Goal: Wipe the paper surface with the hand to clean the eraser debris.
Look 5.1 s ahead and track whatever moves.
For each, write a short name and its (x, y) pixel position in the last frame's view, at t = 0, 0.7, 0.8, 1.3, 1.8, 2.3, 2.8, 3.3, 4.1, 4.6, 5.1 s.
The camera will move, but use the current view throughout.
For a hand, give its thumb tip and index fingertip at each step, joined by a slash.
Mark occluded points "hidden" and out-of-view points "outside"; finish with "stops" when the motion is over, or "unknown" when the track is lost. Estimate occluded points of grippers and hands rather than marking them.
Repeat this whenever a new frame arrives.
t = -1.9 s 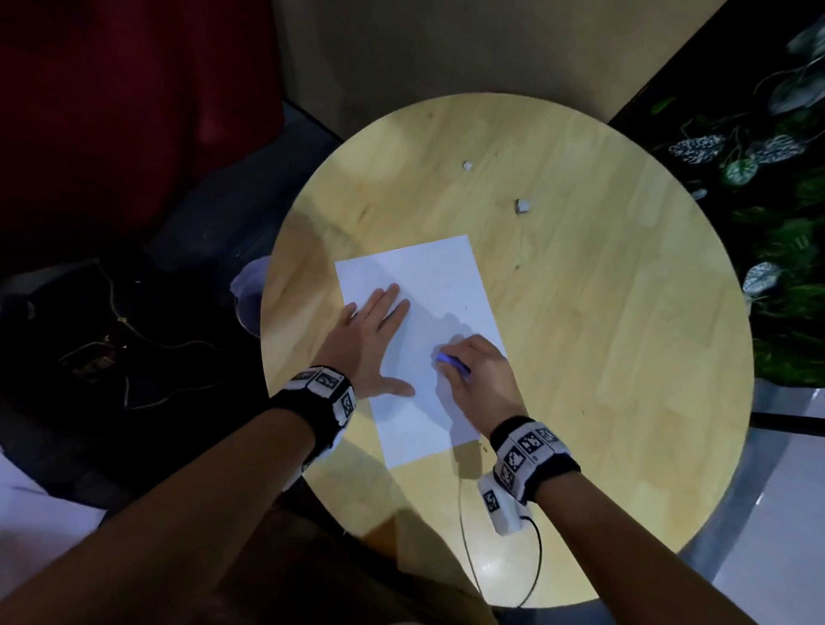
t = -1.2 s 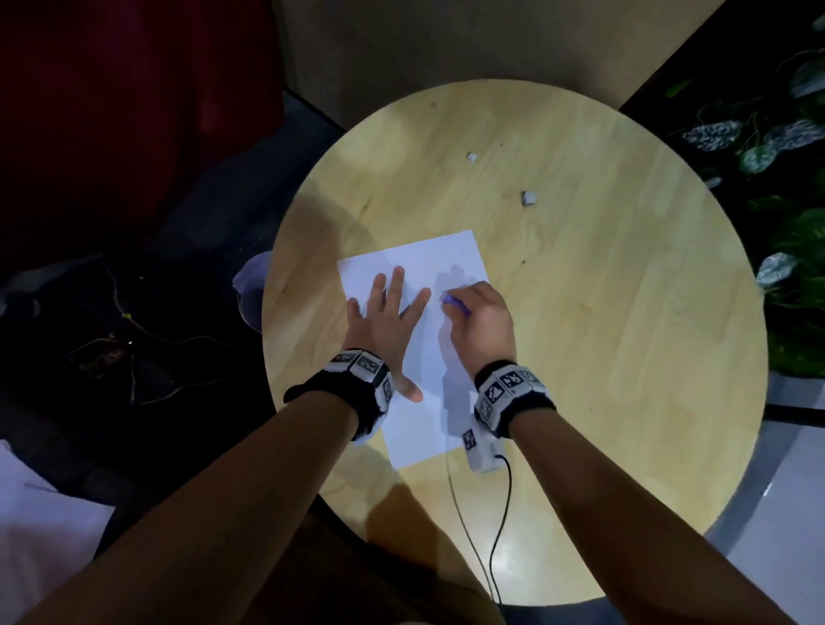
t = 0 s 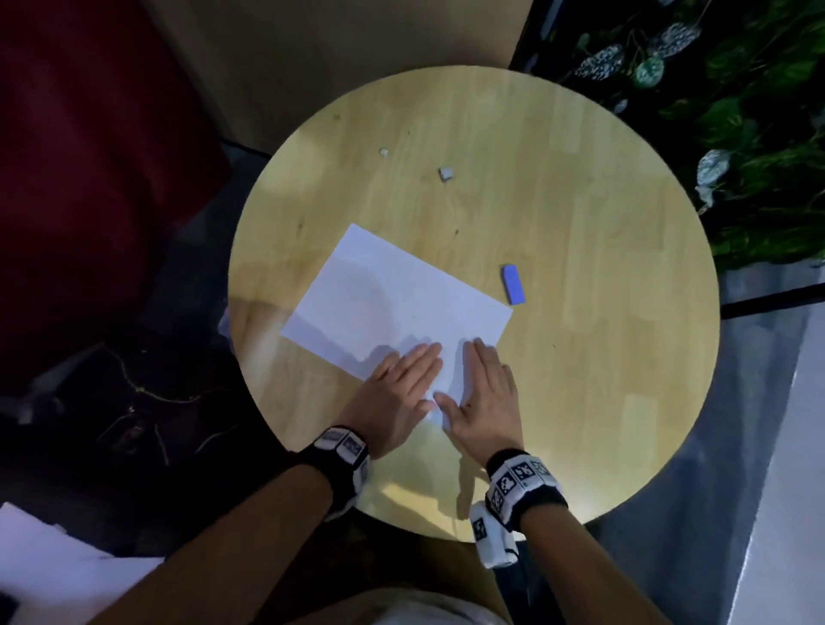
white sheet of paper: (396, 320) (368, 312) (366, 309) (366, 308) (360, 321) (360, 322) (359, 320) (358, 321) (351, 312) stops
left hand: (430, 402)/(434, 361) (413, 339)/(414, 300) (408, 337)/(412, 301) (355, 290)/(350, 259) (344, 283)/(335, 250) (402, 308)/(405, 285) (415, 315)/(425, 281) (352, 295)/(344, 262) (355, 276)/(349, 244) (381, 284)/(379, 248) (363, 329)/(364, 293)
right hand: (441, 392)/(471, 347) (441, 357)/(442, 325) (436, 348)/(438, 319) (437, 339)/(449, 309) (432, 348)/(441, 315) (430, 349)/(442, 317) (427, 331)/(441, 304) (420, 323)/(439, 301) (416, 315)/(427, 281) (421, 309)/(425, 276) (407, 316)/(426, 278)

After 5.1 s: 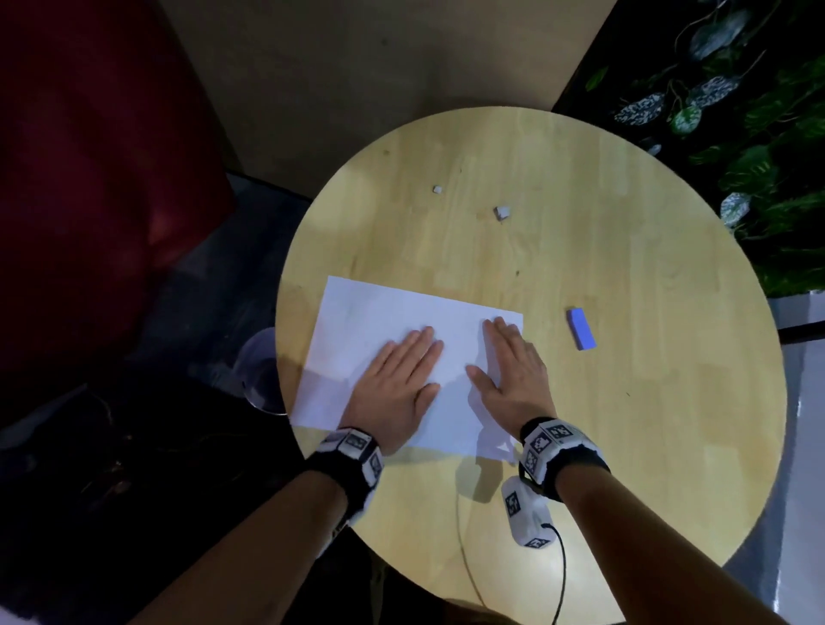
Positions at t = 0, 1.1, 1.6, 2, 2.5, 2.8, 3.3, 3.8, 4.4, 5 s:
white sheet of paper: (412, 367) (402, 379) (393, 380) (388, 378) (387, 380) (389, 378) (379, 360) (375, 355) stops
left hand: (428, 380)/(428, 339) (304, 333)/(287, 301) (290, 309)/(262, 281) (403, 303)/(400, 270) (436, 354)/(433, 315) (337, 321)/(311, 288) (342, 355)/(312, 313) (349, 361)/(327, 320) (337, 334)/(328, 299) (280, 318)/(250, 290)
right hand: (473, 364)/(491, 322) (457, 387)/(468, 335) (447, 389)/(459, 337) (448, 389)/(458, 336) (448, 390)/(459, 335) (448, 387)/(461, 335) (439, 367)/(451, 315) (432, 364)/(447, 311) stops

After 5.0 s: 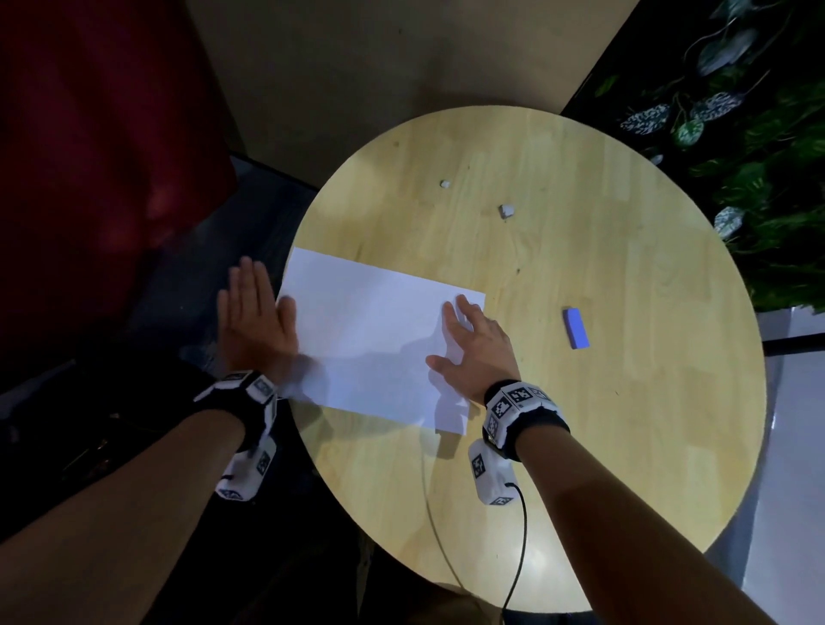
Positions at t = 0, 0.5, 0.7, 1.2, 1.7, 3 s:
white sheet of paper: (374, 340) (372, 339) (372, 339) (373, 338) (371, 337) (466, 397)
left hand: (285, 300)/(257, 271) (302, 284)/(271, 256) (411, 297)/(412, 260) (375, 332)/(376, 295) (430, 341)/(432, 304) (450, 417)/(444, 330)
right hand: (432, 352)/(449, 300) (432, 354)/(448, 300) (432, 354)/(449, 300) (431, 353)/(448, 301) (418, 370)/(457, 298) (490, 443)/(529, 394)

